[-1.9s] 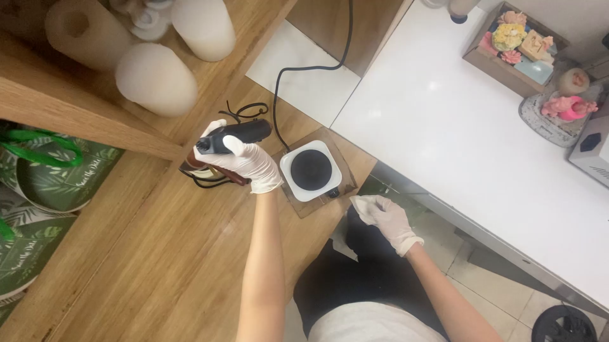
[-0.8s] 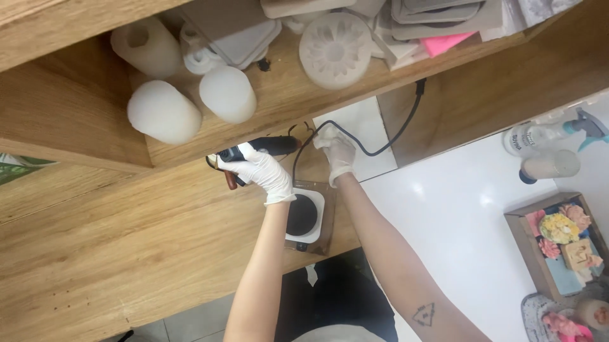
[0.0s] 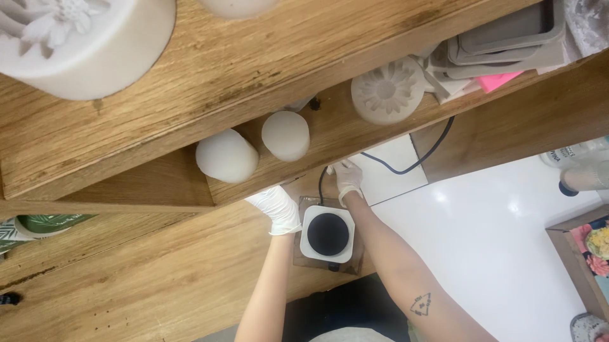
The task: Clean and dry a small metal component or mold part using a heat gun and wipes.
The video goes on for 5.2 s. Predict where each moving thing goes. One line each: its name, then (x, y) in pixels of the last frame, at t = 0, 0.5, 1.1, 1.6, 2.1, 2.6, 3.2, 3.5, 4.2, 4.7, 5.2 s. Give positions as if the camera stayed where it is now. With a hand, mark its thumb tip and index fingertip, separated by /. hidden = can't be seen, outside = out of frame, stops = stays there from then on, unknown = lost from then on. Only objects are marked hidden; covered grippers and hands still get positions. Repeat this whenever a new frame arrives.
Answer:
black heat gun with red nozzle: hidden hidden (268, 176) (295, 204) (353, 221) (384, 234) (379, 255) (370, 257) (372, 288) (399, 341) (427, 341)
crumpled white wipe: (333, 168) (330, 172) (326, 178) (347, 203) (405, 232) (434, 237) (412, 284) (394, 279) (388, 303) (403, 294) (440, 297)
left hand: (249, 173)/(231, 173) (245, 168)/(229, 166) (226, 180)/(215, 186) (262, 193)/(258, 187) (322, 209)/(318, 201) (349, 222)/(343, 209) (349, 225)/(364, 226) (350, 239)/(373, 240) (346, 254)/(373, 259) (377, 286)/(400, 273) (404, 283)/(430, 272)
right hand: (333, 164)/(330, 166) (333, 144)/(333, 141) (320, 183)/(331, 192) (352, 216)/(350, 204) (419, 236)/(404, 226) (449, 243)/(434, 233) (418, 308)/(410, 294) (406, 308)/(396, 283) (392, 335)/(390, 300) outside/(403, 308) outside/(444, 314)

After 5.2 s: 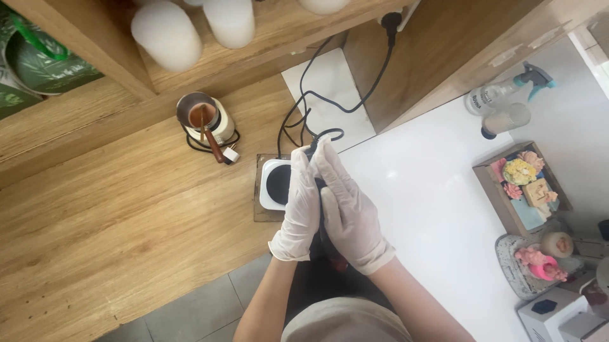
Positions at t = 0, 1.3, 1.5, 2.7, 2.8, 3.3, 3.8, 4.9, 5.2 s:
black heat gun with red nozzle: (322, 207) (322, 194) (321, 194) (296, 193) (292, 201) (269, 183) (261, 201) (199, 203) (219, 189)
crumpled white wipe: (322, 144) (319, 143) (325, 167) (306, 188) (305, 192) (275, 182) (258, 181) (368, 216) (344, 221)
white hot plate on cardboard mat: (281, 184) (281, 184) (281, 184) (281, 184) (281, 184) (281, 184) (281, 184) (281, 184) (320, 159)
left hand: (301, 154)/(325, 147) (301, 168)/(296, 139) (309, 165)/(299, 142) (253, 136)/(287, 141) (245, 137)/(274, 139) (229, 147)/(252, 138) (211, 151)/(238, 143) (223, 168)/(205, 168) (269, 180)/(252, 170)
right hand: (331, 192)/(324, 157) (324, 146)/(323, 136) (327, 159)/(327, 157) (314, 207)/(302, 185) (314, 197)/(302, 182) (282, 196)/(273, 166) (268, 194)/(252, 172) (370, 204)/(361, 207) (346, 202)/(345, 212)

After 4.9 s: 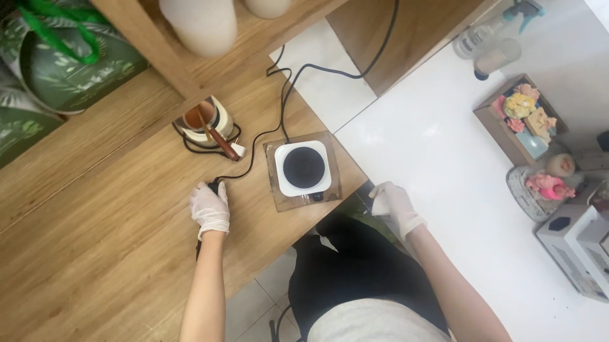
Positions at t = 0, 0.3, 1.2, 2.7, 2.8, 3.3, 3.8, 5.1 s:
black heat gun with red nozzle: (207, 223) (223, 204) (223, 204) (223, 204) (223, 204) (223, 204) (223, 204) hidden
crumpled white wipe: (380, 202) (356, 211) (365, 199) (427, 220) (438, 223) (495, 232) (505, 213) (606, 341)
white hot plate on cardboard mat: (304, 168) (314, 163) (321, 170) (397, 174) (415, 172) (481, 182) stops
stack of tissue box, perforated box and yellow tool: (580, 247) (580, 247) (580, 247) (580, 247) (580, 247) (580, 247) (580, 247) outside
left hand: (223, 183)/(205, 187) (273, 187)/(253, 181) (287, 183)/(287, 189) (349, 176)/(351, 181) (363, 172)/(366, 177) (432, 176)/(430, 185) (439, 175)/(433, 186) (600, 262)/(562, 254)
right hand: (380, 190)/(371, 195) (354, 192)/(355, 201) (368, 189)/(371, 191) (433, 205)/(429, 205) (444, 205)/(442, 205) (503, 218)/(500, 219) (513, 203)/(509, 205) outside

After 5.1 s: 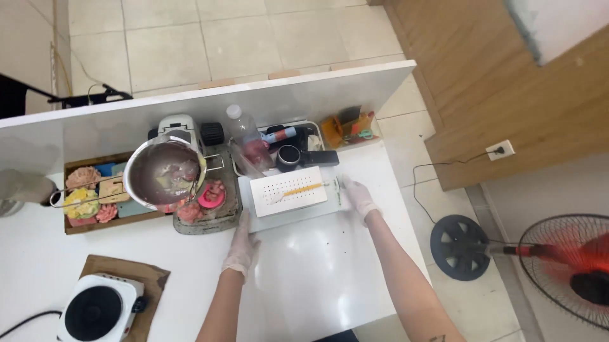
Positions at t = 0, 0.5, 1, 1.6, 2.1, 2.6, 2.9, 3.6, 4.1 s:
crumpled white wipe: (344, 195) (346, 182) (324, 140) (344, 161) (359, 177) hidden hidden hidden hidden
stack of tissue box, perforated box and yellow tool: (293, 196) (302, 193) (302, 193) (302, 193) (302, 193) (306, 205) (313, 253) (284, 322) (289, 313)
black tool with round metal-rimmed head: (303, 157) (303, 157) (308, 158) (302, 133) (293, 136) stops
left hand: (244, 212)/(248, 214) (260, 205)/(256, 213) (266, 208)/(258, 222) (267, 212)/(254, 229) (265, 210)/(256, 224) (270, 221)/(264, 228) (273, 268)/(260, 278) (247, 328)/(240, 329) (257, 316)/(249, 320)
right hand: (344, 176)/(347, 181) (348, 158)/(356, 151) (329, 161)/(320, 141) (326, 137)/(321, 115) (358, 153)/(353, 163) (346, 163)/(347, 181) (356, 202)/(358, 218) (332, 262)/(337, 271) (335, 253)/(342, 262)

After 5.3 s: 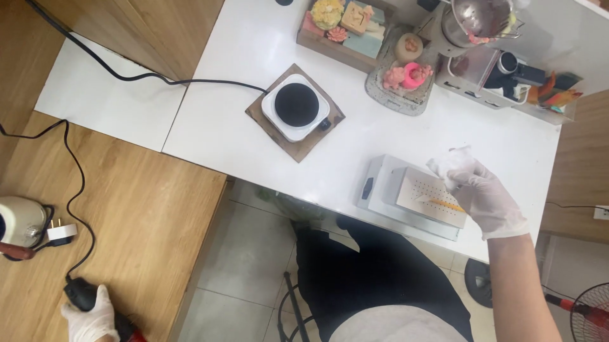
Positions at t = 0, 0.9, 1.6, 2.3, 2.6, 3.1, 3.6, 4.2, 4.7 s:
black heat gun with red nozzle: (107, 315) (366, 139) (391, 132) (398, 129) (404, 126) (392, 122) (395, 118) (408, 121) (424, 136)
crumpled white wipe: (449, 163) (532, 201) (465, 183) (441, 158) (433, 166) (432, 133) (433, 109) (518, 187) (514, 182)
left hand: (109, 292)/(62, 309) (324, 122)/(340, 113) (386, 117)/(359, 124) (392, 116)/(370, 124) (399, 113)/(375, 121) (385, 109)/(360, 117) (389, 106)/(362, 114) (399, 107)/(380, 110) (419, 121)/(392, 128)
right hand: (453, 173)/(449, 159) (526, 204)/(521, 200) (471, 191)/(471, 185) (442, 166)/(438, 158) (433, 177)/(427, 168) (429, 150)/(424, 131) (428, 122)/(425, 106) (519, 186)/(515, 186) (510, 183)/(508, 177)

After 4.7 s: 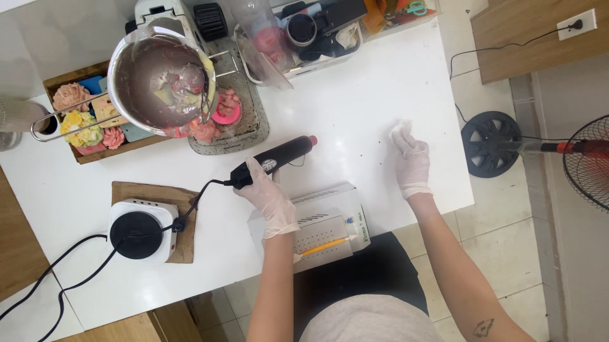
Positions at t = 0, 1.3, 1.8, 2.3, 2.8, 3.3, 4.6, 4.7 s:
black heat gun with red nozzle: (273, 160) (290, 137) (279, 139) (270, 144) (272, 155) (273, 155) (264, 164) (263, 161)
crumpled white wipe: (401, 134) (312, 135) (374, 75) (288, 123) (358, 76) (400, 53) (355, 123) (338, 126)
left hand: (249, 161)/(239, 172) (265, 145)/(263, 151) (255, 150)/(251, 150) (240, 158)/(239, 154) (243, 167)/(241, 165) (242, 167)/(241, 164) (231, 174)/(233, 170) (230, 172)/(230, 167)
right hand: (396, 139)/(393, 130) (316, 149)/(308, 136) (373, 93)/(370, 67) (294, 134)/(291, 124) (373, 78)/(362, 64) (401, 70)/(399, 63) (362, 136)/(351, 121) (346, 142)/(332, 125)

